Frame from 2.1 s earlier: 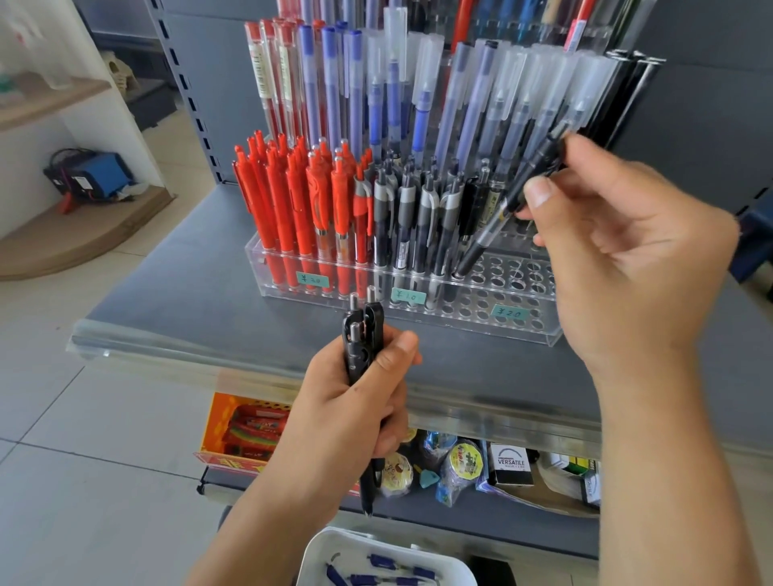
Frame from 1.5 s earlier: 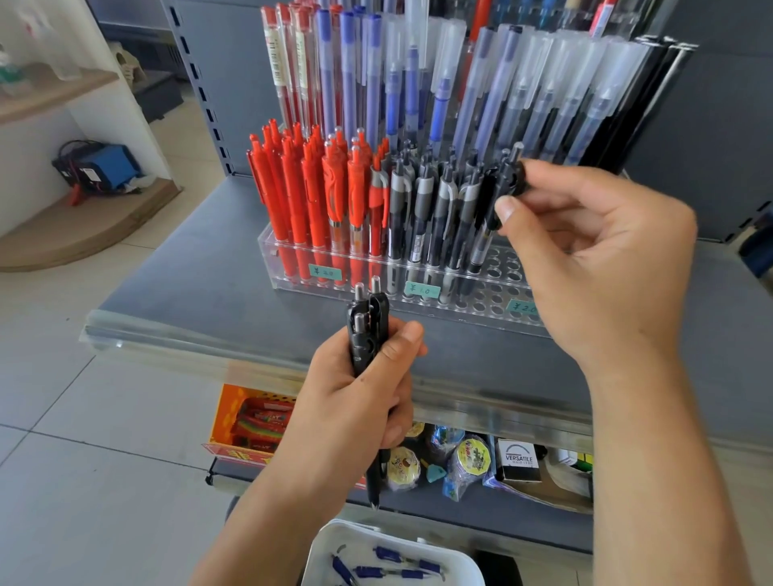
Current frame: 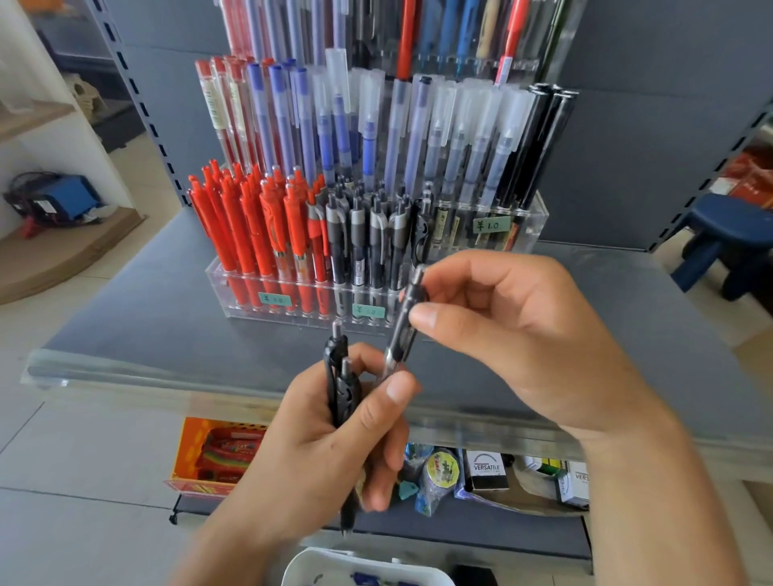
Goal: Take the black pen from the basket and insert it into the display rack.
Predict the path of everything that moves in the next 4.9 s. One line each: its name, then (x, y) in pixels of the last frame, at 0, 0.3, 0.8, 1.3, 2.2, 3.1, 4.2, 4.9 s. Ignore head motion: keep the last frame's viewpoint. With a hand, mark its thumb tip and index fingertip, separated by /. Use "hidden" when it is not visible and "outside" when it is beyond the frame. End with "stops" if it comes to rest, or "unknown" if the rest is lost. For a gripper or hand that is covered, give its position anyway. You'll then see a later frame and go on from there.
black click pen: (397, 350) (399, 333) (455, 244) (512, 207) (455, 229) (443, 212) stops
black click pen: (347, 429) (351, 424) (345, 418) (347, 415) (342, 412) (343, 409) (355, 383) (349, 367)
black click pen: (338, 405) (339, 406) (336, 400) (337, 397) (333, 395) (334, 392) (330, 383) (318, 378)
left hand: (404, 383)/(400, 394) (403, 368)/(402, 382) (394, 365)/(411, 362) (392, 359)/(403, 358) (387, 359)/(398, 361) (382, 345)/(393, 356) (406, 355)/(390, 407) (343, 316)/(381, 375)
right hand: (414, 319)/(410, 309) (410, 324)/(403, 280) (504, 224)/(498, 192) (546, 197)/(571, 146) (482, 210)/(491, 166) (443, 223)/(464, 208) (345, 314)/(359, 321) (349, 323)/(340, 309)

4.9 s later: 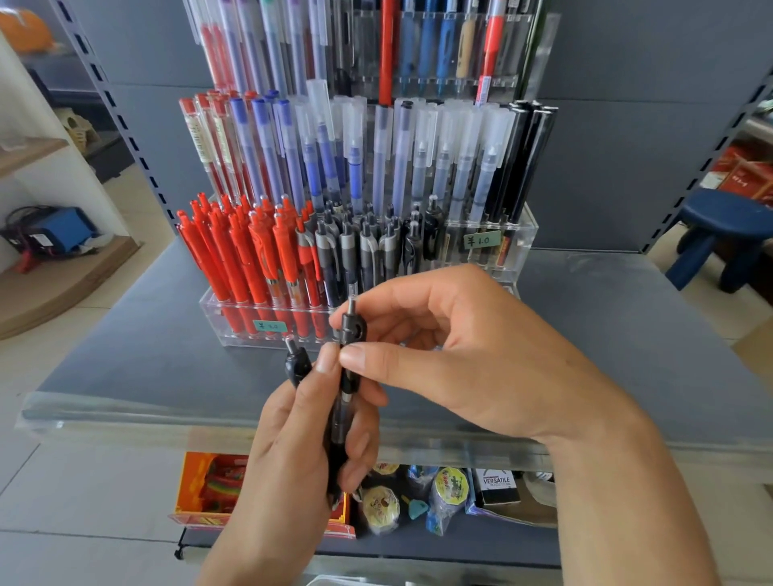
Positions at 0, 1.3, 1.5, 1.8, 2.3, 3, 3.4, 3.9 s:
black click pen: (344, 399) (451, 245) (440, 254) (433, 249) (435, 234) stops
black click pen: (314, 411) (320, 421) (321, 419) (322, 420) (342, 414) (384, 339) (466, 251) (453, 245)
left hand: (336, 347)/(379, 401) (322, 334)/(376, 380) (319, 343)/(376, 382) (319, 344)/(375, 382) (344, 392)/(404, 381) (381, 374)/(395, 361) (349, 369)/(356, 337) (348, 368)/(361, 345)
right hand: (343, 352)/(333, 338) (469, 215)/(500, 165) (451, 231)/(460, 191) (436, 250)/(440, 205) (396, 294)/(410, 295) (384, 324)/(378, 283) (473, 224)/(495, 148) (461, 224)/(484, 198)

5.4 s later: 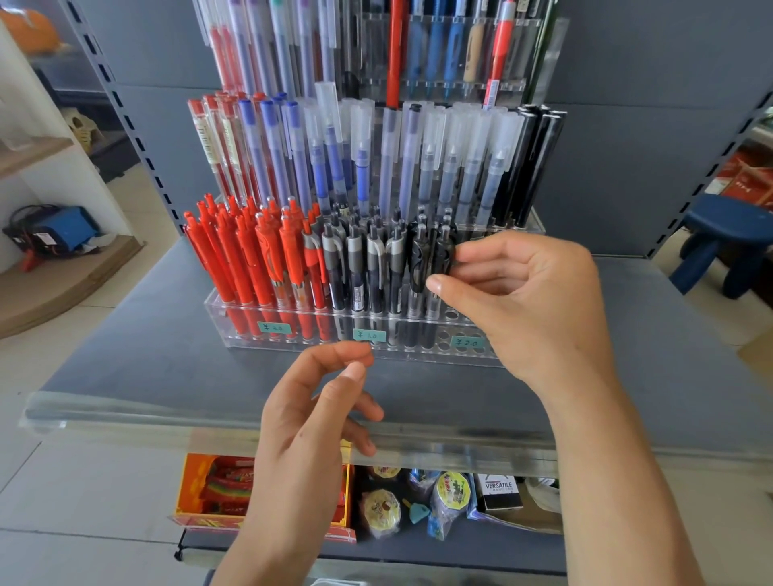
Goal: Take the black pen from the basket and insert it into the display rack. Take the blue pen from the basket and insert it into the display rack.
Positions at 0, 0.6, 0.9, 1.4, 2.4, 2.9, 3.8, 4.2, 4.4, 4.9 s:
left hand: (353, 367)/(377, 359) (357, 372)/(379, 364) (357, 370)/(379, 362) (355, 406)/(365, 334) outside outside outside outside outside outside
right hand: (429, 277)/(449, 256) (446, 265)/(470, 179) (435, 277)/(437, 201) (414, 342)/(430, 251) outside outside outside outside outside outside

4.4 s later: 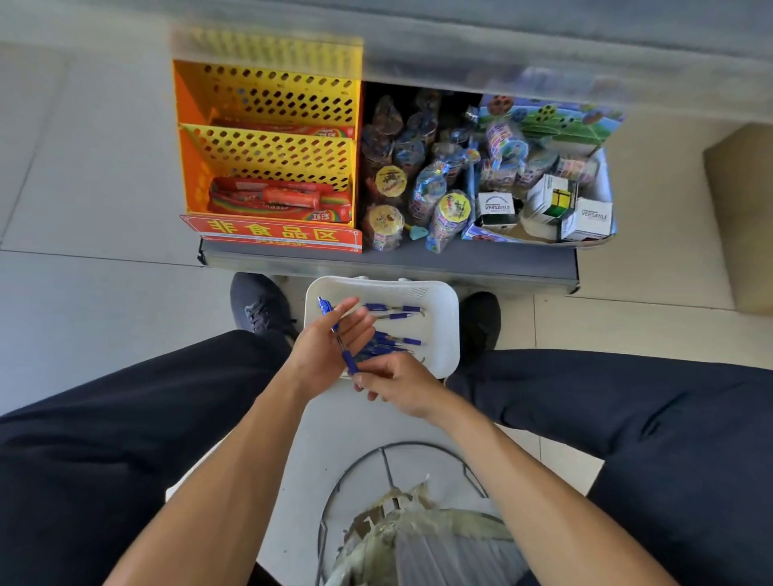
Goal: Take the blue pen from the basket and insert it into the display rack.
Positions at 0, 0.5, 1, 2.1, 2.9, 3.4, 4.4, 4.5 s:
blue click pen: (339, 337) (314, 353) (319, 354) (321, 341) (305, 338) (301, 339) (319, 342) (321, 339)
blue click pen: hidden hidden (391, 334) (330, 321) (307, 327) (300, 333) (319, 334) (319, 331)
blue click pen: hidden hidden hidden hidden hidden (382, 341) (357, 315) (346, 319)
left hand: (349, 306)/(361, 303) (320, 312)/(310, 342) (333, 327)/(349, 307) (326, 319)/(322, 269) (319, 306)/(324, 286) (305, 297)/(328, 307) (329, 312)/(339, 306) (328, 308)/(342, 300)
right hand: (354, 377)/(347, 380) (394, 336)/(392, 342) (402, 350)/(402, 338) (337, 351)/(338, 336) (376, 334)/(373, 339) (396, 350)/(393, 343) (369, 344)/(364, 333) (358, 345)/(352, 337)

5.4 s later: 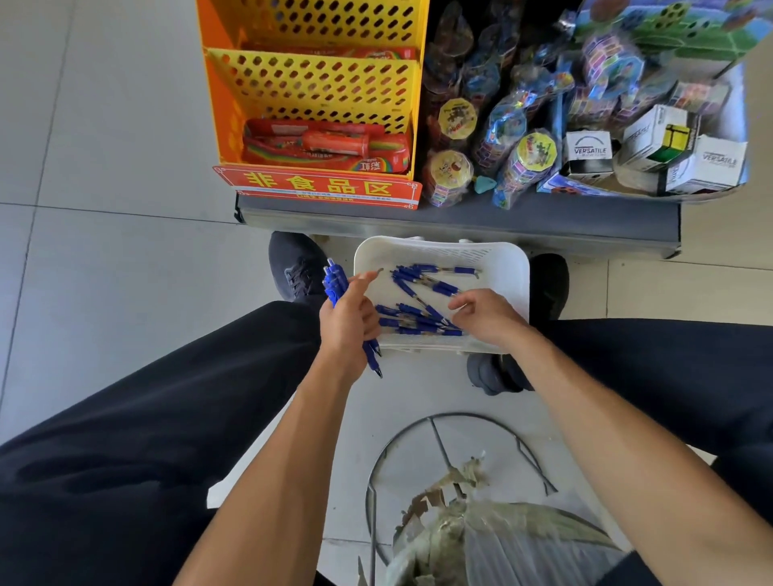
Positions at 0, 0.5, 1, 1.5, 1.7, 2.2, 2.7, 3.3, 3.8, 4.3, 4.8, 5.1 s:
blue click pen: (354, 323) (354, 321) (365, 321) (370, 306) (375, 305) (356, 318) (364, 319) (364, 314) (377, 314) (360, 319) (360, 318) (353, 320)
blue click pen: (419, 300) (415, 300) (428, 285) (383, 284) (380, 292) hidden hidden hidden hidden hidden hidden hidden
blue click pen: (428, 282) (428, 282) (428, 282) (428, 282) (428, 282) (428, 282) (422, 279) (417, 271) (389, 305) (368, 312) hidden hidden
left hand: (369, 281)/(378, 284) (364, 275)/(351, 309) (366, 278)/(389, 281) (351, 256)/(379, 244) (363, 244)/(391, 255) (372, 272)/(359, 303) (375, 277)/(396, 287) (372, 278)/(387, 280) (399, 273)/(407, 262) (378, 289)/(381, 279) (377, 285)/(384, 276) (374, 281)/(378, 280)
right hand: (452, 316)/(447, 307) (430, 324)/(424, 317) (438, 322)/(441, 303) (415, 319)/(412, 308) (410, 322)/(407, 314) (442, 308)/(434, 301) (444, 298)/(439, 280) (429, 299)/(430, 288) (407, 333)/(400, 336) (446, 300)/(443, 290) (453, 300)/(453, 293) (456, 309)/(455, 302)

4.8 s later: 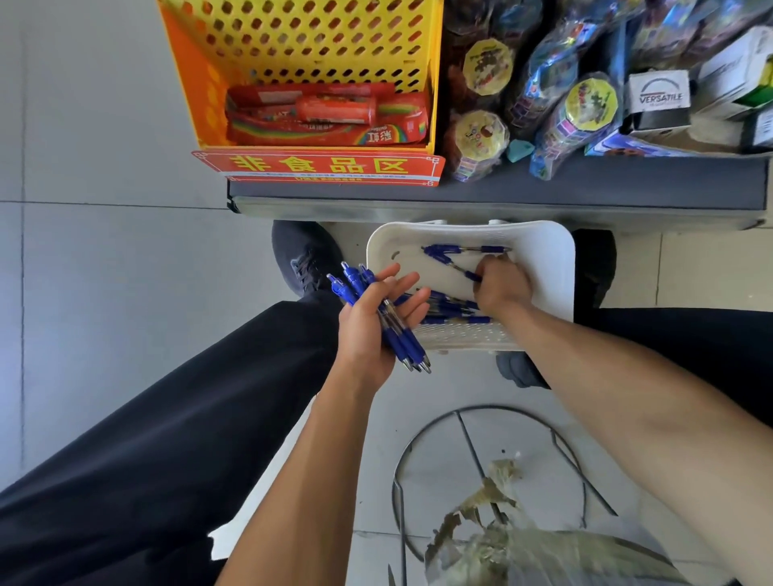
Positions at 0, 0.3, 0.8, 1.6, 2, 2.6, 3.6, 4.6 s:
blue click pen: (377, 321) (370, 324) (375, 327) (394, 320) (379, 329) (380, 325) (395, 327) (388, 324)
blue click pen: (455, 266) (458, 274) (452, 266) (404, 313) hidden hidden hidden hidden
blue click pen: hidden hidden hidden hidden (454, 301) (451, 294) (419, 307) hidden
blue click pen: (470, 249) (470, 249) (470, 249) (470, 249) (470, 249) (470, 249) (470, 249) (463, 293)
left hand: (394, 283)/(402, 271) (391, 278)/(396, 276) (356, 254)/(388, 284) (415, 272)/(405, 295) (408, 303)/(389, 309) (412, 281)/(388, 303) (417, 303)/(405, 308) (410, 303)/(396, 306)
right hand: (479, 285)/(479, 277) (483, 297)/(483, 288) (466, 314)/(470, 303) (457, 307)/(447, 317) (490, 311)/(476, 294) (477, 310)/(472, 307) (446, 317)/(439, 314) (488, 295)/(488, 289)

